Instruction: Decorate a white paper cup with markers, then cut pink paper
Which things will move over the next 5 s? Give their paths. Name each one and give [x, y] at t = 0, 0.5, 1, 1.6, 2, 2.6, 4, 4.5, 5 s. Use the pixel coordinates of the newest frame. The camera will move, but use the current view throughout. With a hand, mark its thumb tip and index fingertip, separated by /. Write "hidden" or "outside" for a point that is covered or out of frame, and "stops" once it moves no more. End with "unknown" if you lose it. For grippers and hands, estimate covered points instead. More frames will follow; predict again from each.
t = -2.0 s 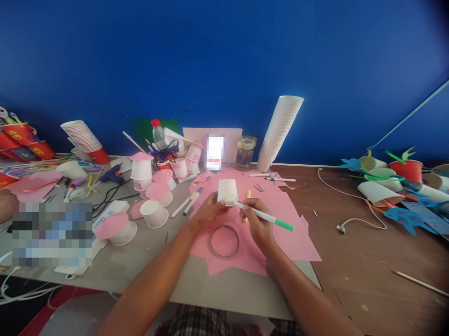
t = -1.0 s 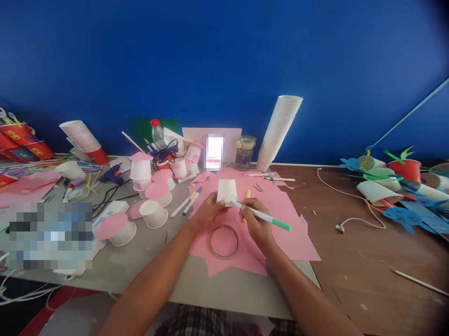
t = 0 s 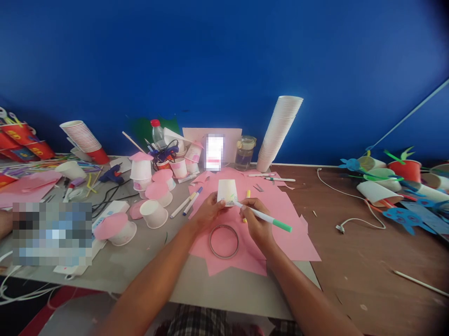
white paper cup with drawing: [227, 191] [227, 191] [226, 192] [226, 191] [224, 189] [223, 188] [217, 186] stops
white marker with green ends: [262, 216] [263, 216] [263, 215] [268, 213] [257, 214] [249, 215] [244, 215] stops
green marker cap: [282, 226] [283, 225] [284, 224] [288, 226] [258, 227] [250, 230] [244, 232] stops
left hand: [226, 199]/[227, 195] [226, 199]/[227, 195] [227, 200]/[227, 195] [225, 199]/[226, 193] [222, 197]/[223, 192] [222, 197]/[223, 192] [219, 196]/[217, 189] stops
right hand: [244, 207]/[242, 207] [244, 207]/[242, 208] [244, 207]/[242, 207] [253, 200]/[248, 198] [247, 199]/[246, 191] [241, 204]/[241, 193] [238, 207]/[236, 196] stops

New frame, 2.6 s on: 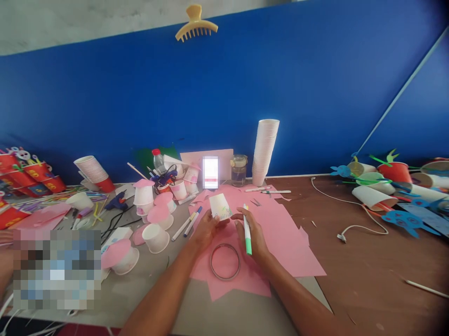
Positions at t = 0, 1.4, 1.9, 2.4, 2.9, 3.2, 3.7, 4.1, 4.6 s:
white paper cup with drawing: [220, 206] [214, 205] [215, 205] [214, 206] [215, 206] [215, 206] [217, 207] [218, 207] [206, 201]
white marker with green ends: [247, 231] [242, 231] [242, 234] [243, 234] [245, 232] [244, 234] [252, 239] [251, 235] [242, 219]
green marker cap: [248, 246] [244, 249] [243, 252] [244, 252] [246, 251] [246, 252] [266, 255] [256, 254] [231, 231]
right hand: [238, 221]/[237, 209] [236, 223]/[233, 213] [235, 225]/[231, 214] [236, 224]/[233, 214] [239, 223]/[234, 213] [237, 224]/[233, 214] [238, 227]/[231, 217] [239, 221]/[235, 212] [243, 221]/[242, 205]

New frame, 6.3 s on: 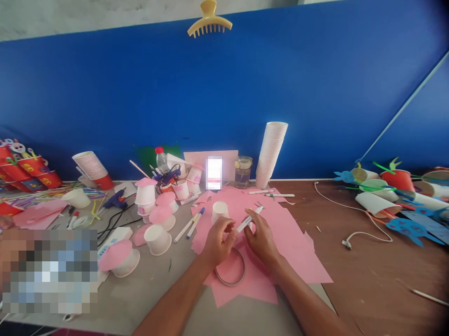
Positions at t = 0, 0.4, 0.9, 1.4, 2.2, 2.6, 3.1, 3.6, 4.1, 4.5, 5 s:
white marker with green ends: [247, 222] [248, 222] [255, 224] [266, 220] [258, 226] [251, 226] [246, 225] [244, 228] [243, 228] [235, 223] [235, 223]
green marker cap: hidden hidden hidden [237, 230] [238, 233] [237, 235] [236, 229] [247, 237] [244, 241] [237, 241] [237, 241]
white marker with light blue ends: [186, 228] [186, 228] [186, 228] [186, 228] [186, 228] [186, 228] [186, 228] hidden hidden hidden [232, 231]
light blue marker cap: [196, 217] [196, 217] [196, 217] [196, 217] [196, 217] [196, 217] [196, 217] hidden hidden hidden [237, 216]
left hand: [234, 230]/[235, 225] [238, 231]/[241, 236] [243, 235]/[235, 246] [239, 232]/[244, 230] [240, 235]/[247, 233] [239, 238]/[242, 223] [230, 230]/[231, 216] [189, 223]/[191, 221] [190, 223]/[190, 222] [193, 220]/[190, 218] [236, 226]/[243, 230]
right hand: [248, 225]/[245, 212] [248, 225]/[241, 215] [248, 224]/[246, 228] [274, 206]/[259, 216] [253, 214]/[253, 231] [250, 217]/[251, 232] [256, 213]/[255, 228] [250, 233]/[238, 221] [252, 236]/[237, 222] [247, 228]/[241, 213] [246, 220]/[235, 220]

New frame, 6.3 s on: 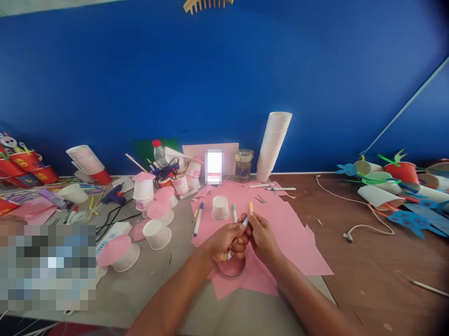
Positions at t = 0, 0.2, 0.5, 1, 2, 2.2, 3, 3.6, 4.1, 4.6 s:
white paper cup with drawing: [220, 207] [220, 207] [220, 207] [220, 207] [220, 207] [220, 207] [223, 208] [229, 207] stops
white marker with light blue ends: [241, 231] [247, 253] [227, 225] [220, 211] [239, 222] [258, 211] [254, 213] [257, 215] [269, 221] [266, 230]
light blue marker cap: [247, 220] [290, 204] [256, 208] [239, 220] [259, 233] [277, 223] [257, 225] [261, 226] [294, 226] [286, 243]
left hand: [248, 226]/[248, 236] [252, 237]/[253, 247] [225, 211]/[226, 213] [216, 207]/[217, 205] [226, 213]/[232, 216] [216, 207]/[221, 206] [228, 220]/[217, 199] [232, 220]/[231, 206] [224, 212]/[232, 208] [225, 214]/[234, 213]
right hand: [248, 209]/[244, 221] [286, 194]/[282, 205] [252, 206]/[251, 209] [239, 218]/[238, 218] [242, 226]/[233, 213] [257, 212]/[249, 206] [247, 214]/[247, 204] [250, 215]/[248, 206] [263, 212]/[254, 212] [250, 218]/[244, 218]

